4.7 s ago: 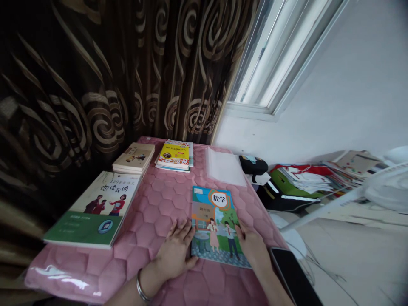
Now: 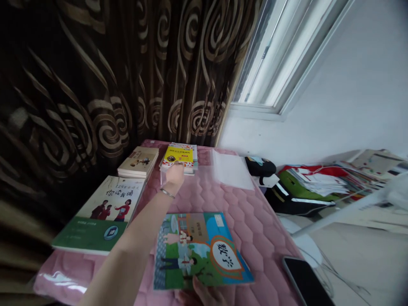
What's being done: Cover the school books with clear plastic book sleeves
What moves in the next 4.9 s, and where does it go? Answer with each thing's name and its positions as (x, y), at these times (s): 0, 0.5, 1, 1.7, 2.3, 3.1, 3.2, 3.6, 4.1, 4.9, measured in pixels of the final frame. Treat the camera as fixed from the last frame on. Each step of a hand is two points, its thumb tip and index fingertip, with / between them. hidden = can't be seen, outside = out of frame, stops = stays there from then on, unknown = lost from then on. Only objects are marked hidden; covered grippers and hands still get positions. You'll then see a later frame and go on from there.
left hand: (177, 171)/(180, 170) (191, 186)/(195, 179) (198, 230)/(195, 211) (173, 233)/(166, 215) (174, 237)/(178, 224) (176, 275)/(187, 249) (178, 269)/(187, 255) (171, 231)/(166, 235) (170, 210)/(161, 220) (171, 217)/(167, 211)

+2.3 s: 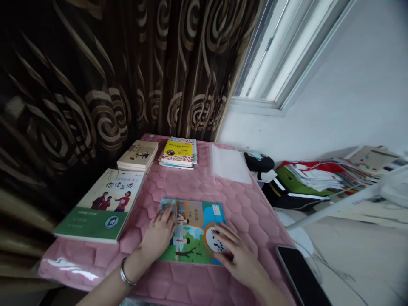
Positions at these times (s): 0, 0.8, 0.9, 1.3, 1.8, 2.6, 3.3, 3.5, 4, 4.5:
left hand: (172, 227)/(176, 215) (174, 262)/(185, 238) (176, 255)/(184, 243) (169, 221)/(165, 225) (169, 201)/(160, 211) (170, 208)/(165, 203) unknown
right hand: (216, 251)/(211, 232) (217, 262)/(209, 246) (217, 258)/(209, 247) (221, 226)/(220, 236) (207, 215)/(203, 211) (196, 218)/(191, 206) (178, 211)/(175, 196) (175, 211)/(174, 194) (174, 214)/(172, 199) (175, 212)/(174, 199)

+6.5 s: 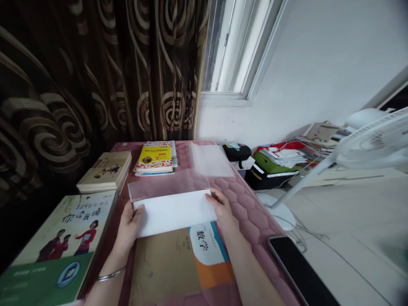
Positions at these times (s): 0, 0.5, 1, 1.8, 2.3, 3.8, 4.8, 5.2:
right hand: (205, 195)/(205, 192) (205, 194)/(205, 198) (204, 194)/(208, 201) (200, 196)/(206, 197) (204, 192)/(206, 197) (206, 194)/(208, 193) (207, 194)/(208, 197) (207, 194)/(209, 200)

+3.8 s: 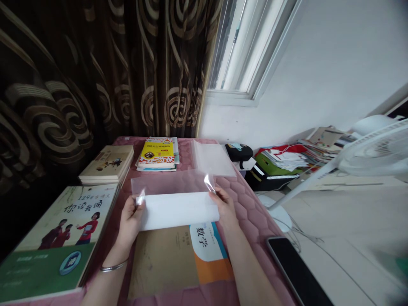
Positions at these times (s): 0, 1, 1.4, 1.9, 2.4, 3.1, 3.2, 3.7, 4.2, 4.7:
right hand: (208, 192)/(210, 191) (209, 191)/(210, 194) (209, 192)/(211, 197) (207, 193)/(210, 195) (208, 191)/(209, 197) (207, 191)/(207, 199) stops

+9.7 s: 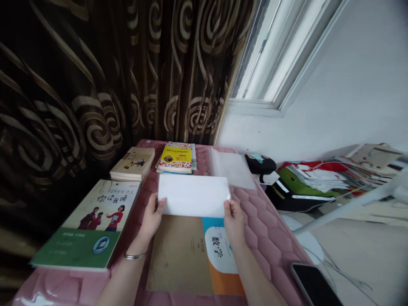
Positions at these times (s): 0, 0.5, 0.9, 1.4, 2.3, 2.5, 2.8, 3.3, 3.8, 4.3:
left hand: (165, 201)/(162, 196) (165, 200)/(162, 187) (163, 199)/(162, 189) (190, 216)/(190, 201) (171, 207)/(172, 195) (188, 203)/(188, 192) (190, 194)/(188, 183) (189, 193)/(186, 182) (169, 189)/(165, 180) (189, 193)/(186, 183)
right hand: (226, 201)/(224, 204) (219, 193)/(219, 195) (216, 193)/(218, 189) (216, 193)/(219, 192) (208, 206)/(208, 196) (207, 206)/(208, 196) (207, 205)/(208, 196) (196, 190)/(200, 182) (200, 190)/(204, 183) (197, 191)/(201, 183)

